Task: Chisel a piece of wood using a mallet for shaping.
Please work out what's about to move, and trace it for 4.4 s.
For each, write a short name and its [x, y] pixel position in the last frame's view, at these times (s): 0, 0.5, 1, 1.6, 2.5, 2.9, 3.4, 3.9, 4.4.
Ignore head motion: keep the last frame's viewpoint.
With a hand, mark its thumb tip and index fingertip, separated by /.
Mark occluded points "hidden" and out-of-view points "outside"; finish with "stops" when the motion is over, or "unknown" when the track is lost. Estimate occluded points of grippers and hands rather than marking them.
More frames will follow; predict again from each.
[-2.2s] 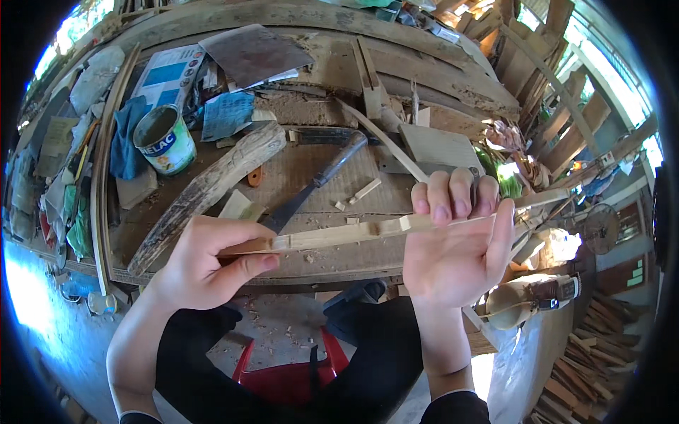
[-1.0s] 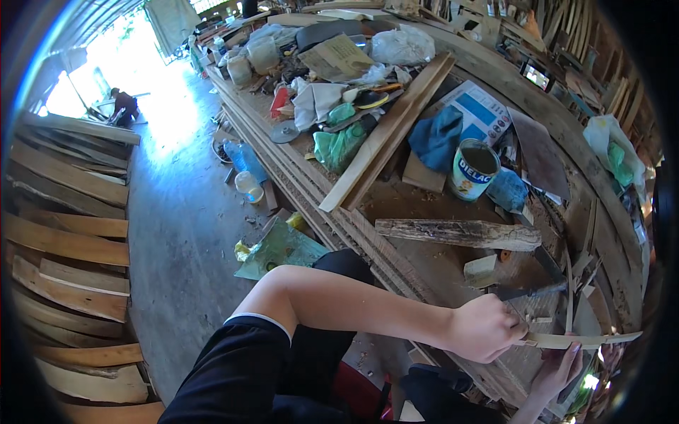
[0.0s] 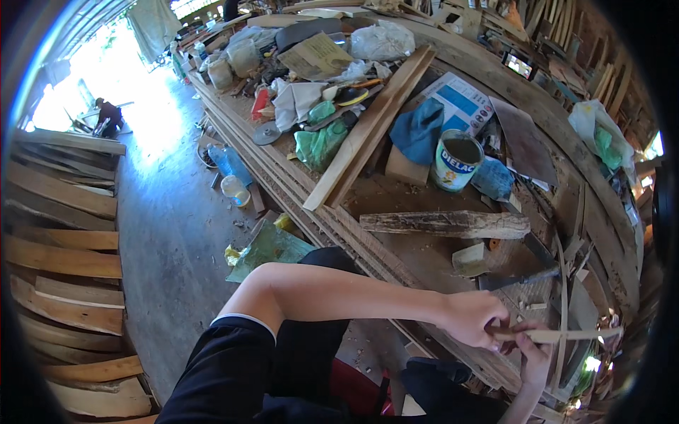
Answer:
thin notched wooden strip: [552, 336] [499, 324] [502, 333] [513, 328] [517, 279] [509, 308] [521, 292] [522, 278] [516, 260]
folded sandpaper piece: [470, 260] [470, 260] [475, 261] [480, 262] [533, 297] [525, 277] [529, 295] [531, 285] [525, 272]
left hand: [492, 343]/[491, 331] [470, 305]/[470, 303] [465, 263]/[475, 240] [467, 275]/[475, 265] [507, 311]/[522, 306] [512, 291]/[512, 282] [509, 315]/[528, 291] [518, 305]/[530, 289] [517, 295]/[536, 277]
right hand: [519, 335]/[516, 326] [489, 326]/[495, 314] [504, 349]/[508, 344] [516, 348]/[520, 343] [521, 320]/[523, 317] [507, 319]/[511, 311] [519, 311]/[523, 310] [518, 310]/[519, 304] [522, 305]/[524, 299]

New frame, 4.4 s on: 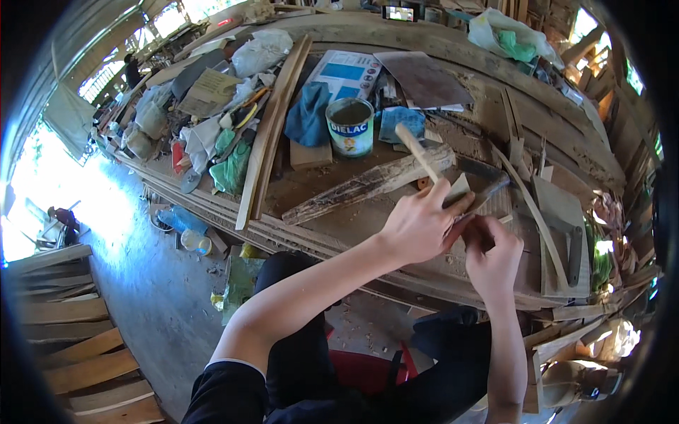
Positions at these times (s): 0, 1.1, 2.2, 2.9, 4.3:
thin notched wooden strip: [448, 189] [476, 182] [462, 186] [462, 225] [543, 243]
folded sandpaper piece: [459, 196] [480, 196] [477, 192] [471, 224] [491, 232]
left hand: [463, 222]/[474, 196] [475, 224]/[484, 195] [471, 224]/[478, 191] [460, 234]/[466, 217] [488, 267]/[491, 236]
right hand: [476, 228]/[476, 222] [495, 224]/[493, 224] [490, 222]/[486, 222] [481, 237]/[490, 237] [577, 231]/[553, 254]

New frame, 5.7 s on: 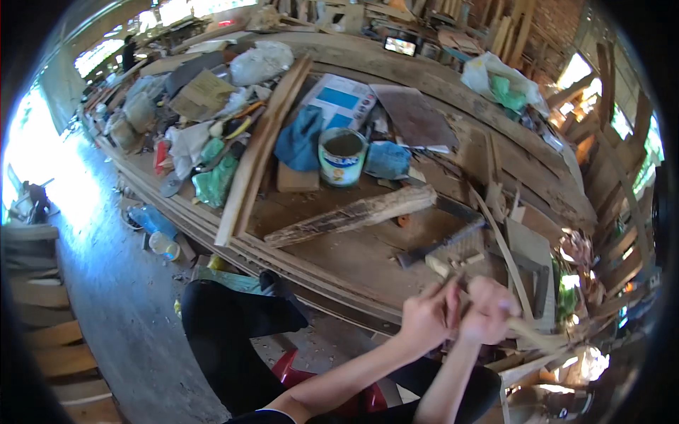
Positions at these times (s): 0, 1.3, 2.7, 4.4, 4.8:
thin notched wooden strip: [499, 321] [514, 303] [514, 298] [505, 312] [505, 314]
folded sandpaper piece: [450, 273] [452, 278] [449, 271] [461, 273] [462, 266]
left hand: [450, 291]/[454, 289] [452, 292]/[463, 273] [453, 283]/[459, 275] [459, 284]/[463, 272] [461, 285]/[465, 279]
right hand: [495, 297]/[488, 305] [508, 280]/[495, 307] [506, 275]/[490, 299] [507, 288]/[488, 304] [511, 288]/[492, 308]

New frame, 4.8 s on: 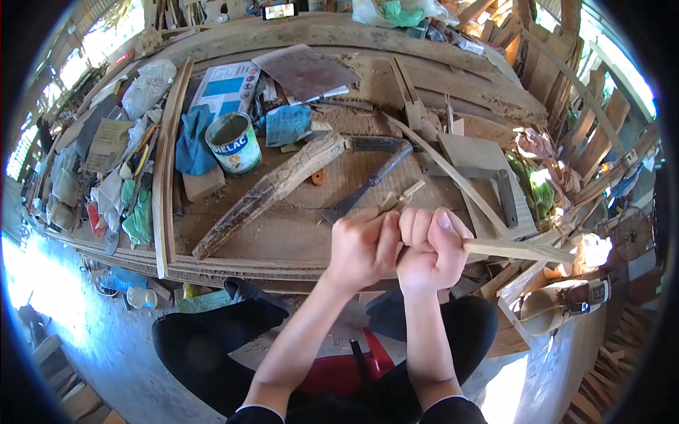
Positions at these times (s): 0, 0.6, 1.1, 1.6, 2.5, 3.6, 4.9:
thin notched wooden strip: [456, 245] [468, 235] [457, 253] [453, 256] [482, 297] [481, 288] [359, 234]
folded sandpaper piece: [388, 205] [397, 221] [384, 239] [382, 263] [311, 203] stops
left hand: [397, 226]/[400, 217] [394, 223]/[386, 241] [371, 233]/[373, 259] [375, 266]/[372, 293] [355, 307]/[364, 286] [394, 303]/[404, 286] [310, 242]/[310, 230]
right hand: [450, 212]/[439, 242] [458, 210]/[447, 242] [430, 236]/[435, 219] [442, 230]/[437, 243] [541, 297]/[527, 288] [474, 295]/[471, 273] [386, 146]/[405, 164]

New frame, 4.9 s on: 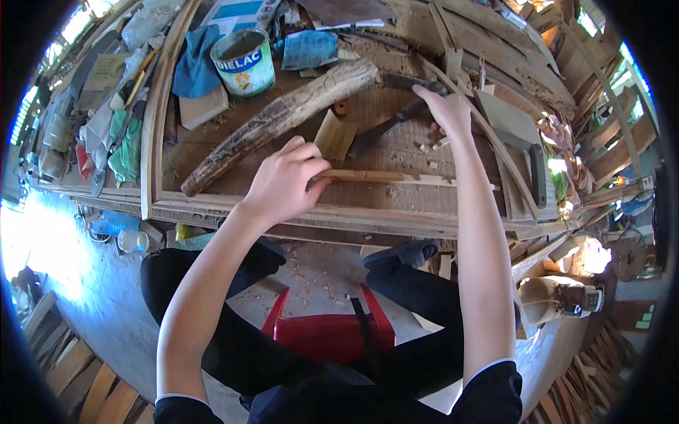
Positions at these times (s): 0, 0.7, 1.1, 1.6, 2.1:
thin notched wooden strip: [398, 178] [403, 184] [408, 183] [402, 183] [419, 189]
wide metal chisel: [398, 118] [490, 45] [434, 119] [361, 124] [368, 109]
left hand: [326, 182]/[329, 168] [333, 181]/[331, 171] [331, 179]/[328, 168] [332, 180]/[328, 170] [273, 140]/[252, 110]
right hand: [424, 89]/[443, 113] outside/[486, 7] [388, 50]/[392, 57] [337, 73]/[349, 77] [313, 102]/[326, 107]

